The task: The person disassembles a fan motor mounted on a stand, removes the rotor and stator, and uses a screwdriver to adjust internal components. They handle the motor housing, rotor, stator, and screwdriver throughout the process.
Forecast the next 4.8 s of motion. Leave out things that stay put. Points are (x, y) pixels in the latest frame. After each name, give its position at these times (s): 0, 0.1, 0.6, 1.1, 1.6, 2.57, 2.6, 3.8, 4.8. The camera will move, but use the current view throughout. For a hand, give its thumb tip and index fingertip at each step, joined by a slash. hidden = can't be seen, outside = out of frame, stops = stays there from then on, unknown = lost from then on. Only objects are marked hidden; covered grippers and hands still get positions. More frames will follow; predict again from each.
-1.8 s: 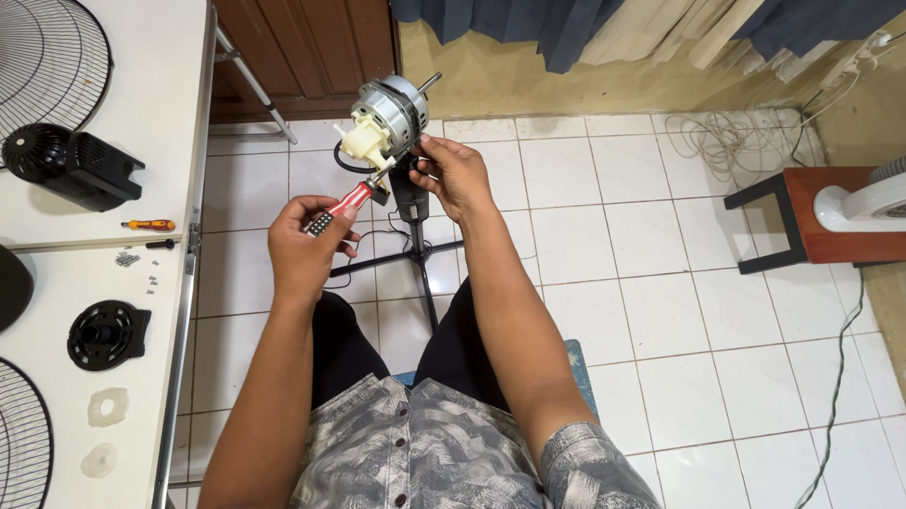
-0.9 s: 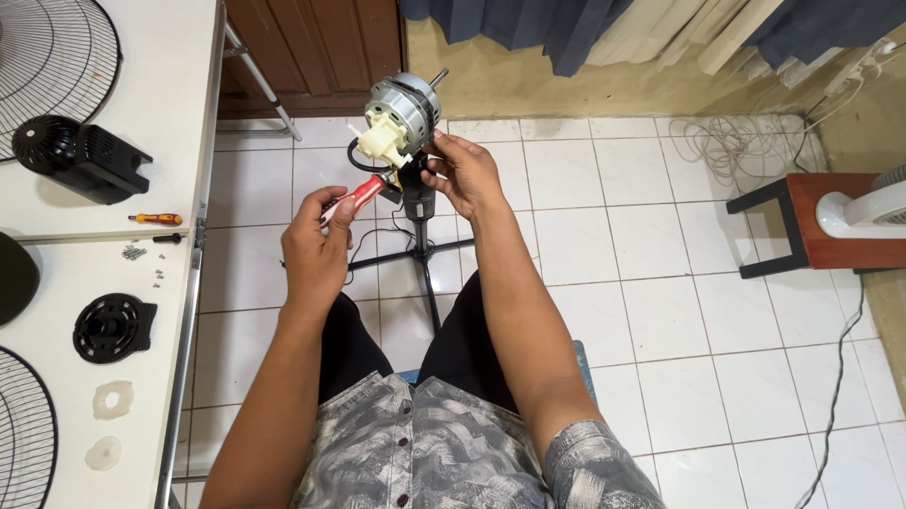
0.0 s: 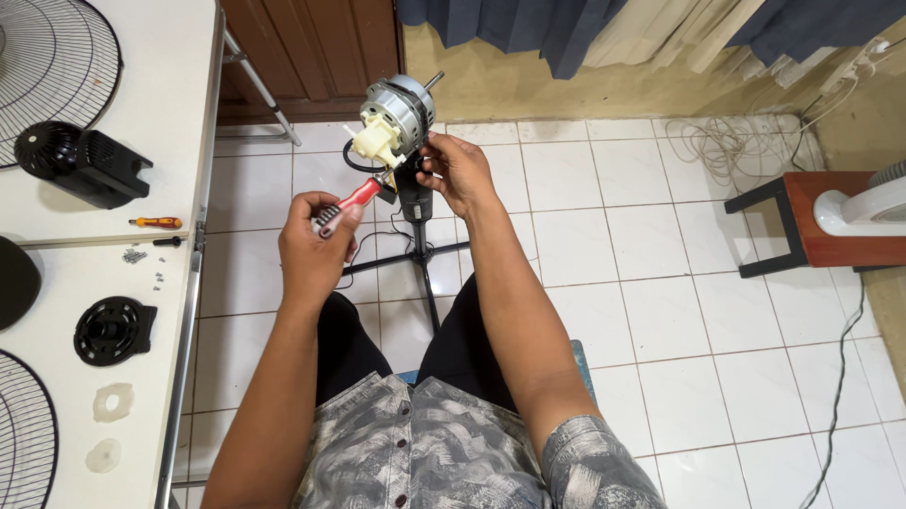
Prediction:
left hand: (358, 208)/(338, 206) (346, 198)/(344, 209) (360, 210)/(341, 205) (361, 208)/(321, 192) (351, 208)/(335, 208) (349, 203)/(352, 206) (347, 201)/(352, 206) (355, 203)/(334, 207) (355, 217)/(325, 198)

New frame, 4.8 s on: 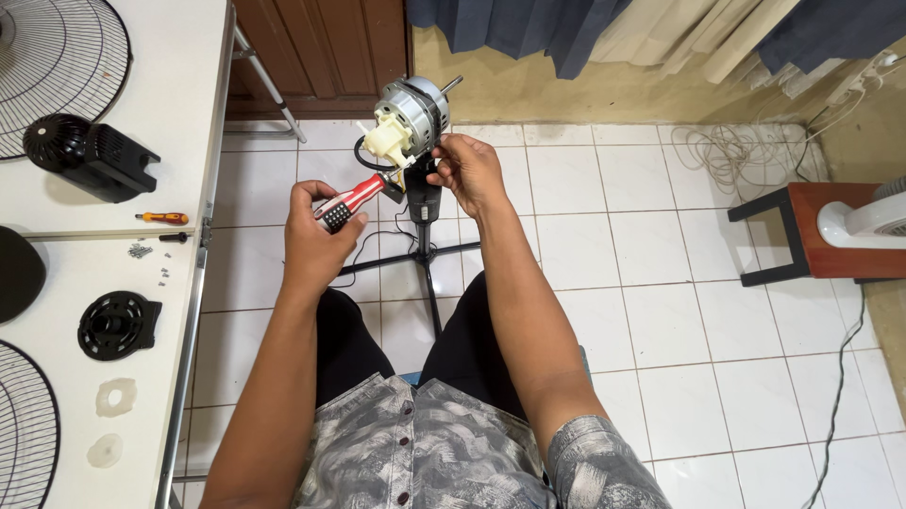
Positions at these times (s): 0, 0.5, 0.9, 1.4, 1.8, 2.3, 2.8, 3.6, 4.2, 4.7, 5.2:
left hand: (364, 216)/(333, 196) (359, 199)/(331, 195) (338, 190)/(331, 201) (354, 200)/(329, 187) (349, 202)/(325, 184) (331, 184)/(326, 191) (330, 187)/(328, 196) (355, 211)/(322, 188) (348, 209)/(316, 189) (362, 208)/(322, 189) (361, 205)/(322, 188)

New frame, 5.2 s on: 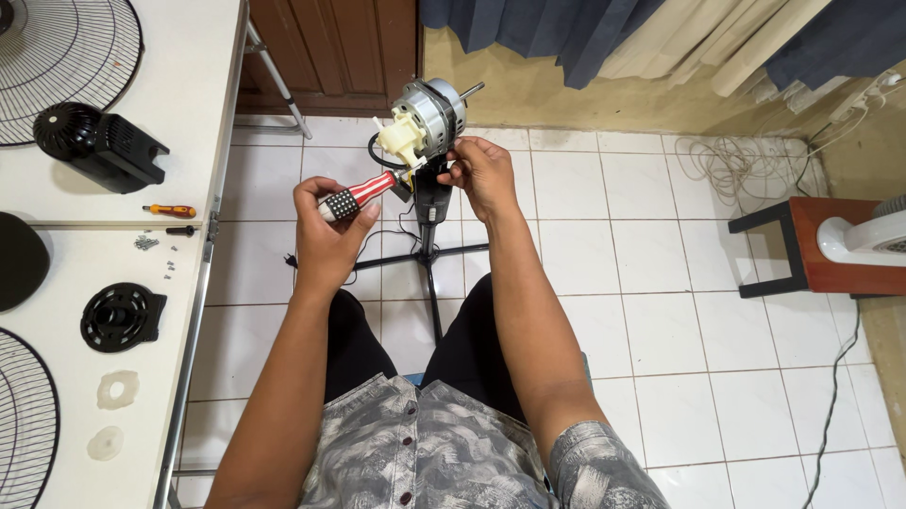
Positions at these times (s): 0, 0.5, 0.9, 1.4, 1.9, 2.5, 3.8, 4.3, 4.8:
left hand: (373, 205)/(335, 186) (358, 196)/(338, 193) (342, 182)/(340, 191) (344, 186)/(345, 197) (351, 187)/(346, 202) (351, 188)/(349, 199) (369, 205)/(351, 196) (367, 200)/(357, 196) (367, 202)/(359, 195)
right hand: (457, 142)/(451, 146) (455, 142)/(449, 146) (455, 142)/(449, 147) (455, 144)/(449, 147) (456, 143)/(450, 147) (454, 144)/(448, 149) (462, 141)/(457, 145) (466, 162)/(467, 159) (433, 159)/(447, 149)

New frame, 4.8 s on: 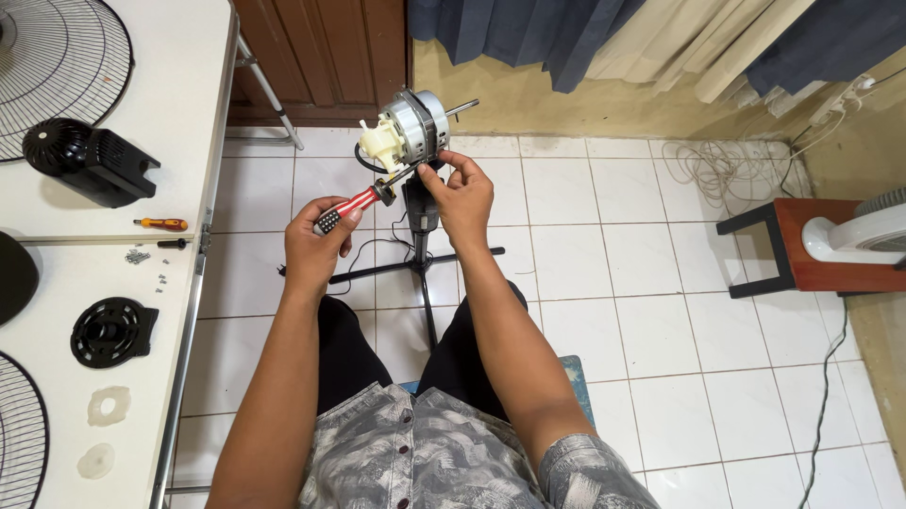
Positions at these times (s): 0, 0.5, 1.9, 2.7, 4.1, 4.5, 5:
red and white flag-pattern screwdriver: (361, 201) (361, 201) (361, 209) (365, 209) (381, 209) stops
left hand: (359, 211)/(351, 204) (359, 213)/(352, 203) (363, 219)/(359, 202) (364, 222)/(363, 205) (386, 216)/(382, 207) (393, 218)/(387, 206) (406, 196)/(402, 185)

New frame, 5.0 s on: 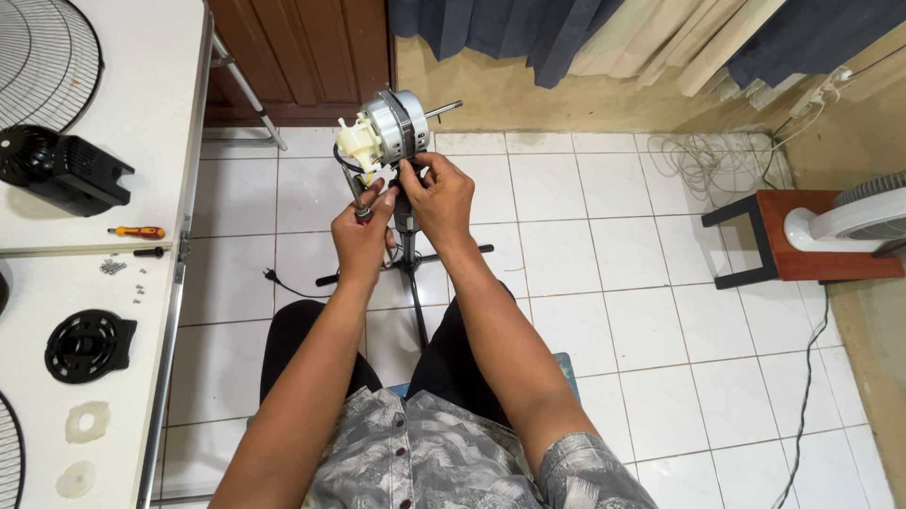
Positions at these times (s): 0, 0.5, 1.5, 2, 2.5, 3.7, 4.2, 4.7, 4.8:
red and white flag-pattern screwdriver: (364, 213) (369, 196) (329, 225) (312, 237) (307, 238) (319, 273) stops
thin silver motor screw: hidden hidden (365, 198) (351, 207) (348, 213) (368, 254) stops
left hand: (391, 196)/(387, 185) (392, 173)/(393, 175) (355, 203)/(360, 200) (339, 212)/(344, 211) (336, 217)/(340, 215) (359, 259)/(361, 250) stops
right hand: (405, 162)/(416, 160) (405, 165)/(417, 161) (396, 159)/(410, 162) (397, 159)/(403, 165) (430, 204)/(425, 192) (401, 252)/(402, 250) (401, 247)/(393, 237) (396, 258)/(392, 250) (394, 259)/(390, 250)

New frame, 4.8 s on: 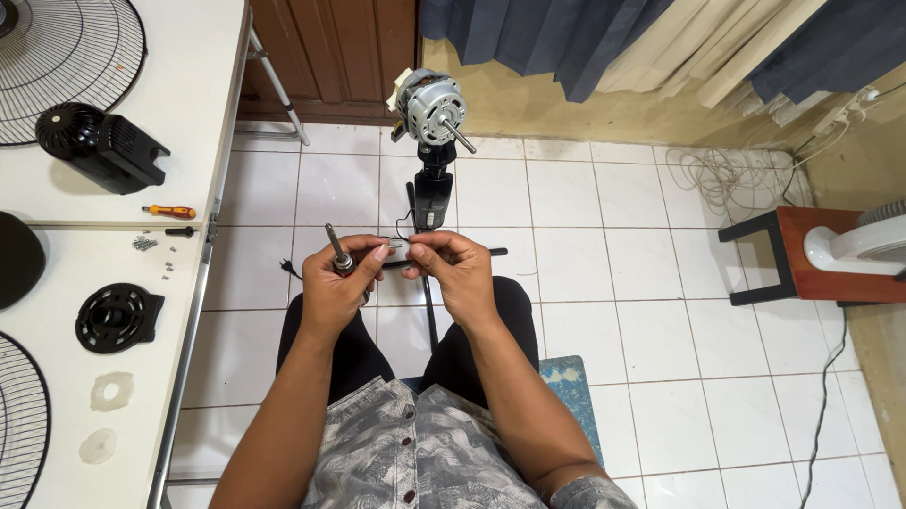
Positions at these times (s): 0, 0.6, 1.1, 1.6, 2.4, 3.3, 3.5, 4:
red and white flag-pattern screwdriver: (344, 263) (341, 266) (337, 268) (332, 269) (321, 269) stops
thin silver motor screw: (394, 246) (391, 248) (392, 250) (384, 250) (374, 252) (358, 249) stops
left hand: (382, 251)/(384, 243) (383, 252)/(381, 244) (383, 262)/(380, 250) (378, 260)/(373, 252) (366, 262)/(364, 254) (351, 254)/(349, 248) (353, 253)/(351, 250) (352, 257)/(351, 258)
right hand: (417, 249)/(413, 240) (405, 247)/(395, 239) (405, 249)/(393, 241) (393, 250)/(391, 245) (384, 252)/(378, 245) (365, 256)/(360, 243) stops

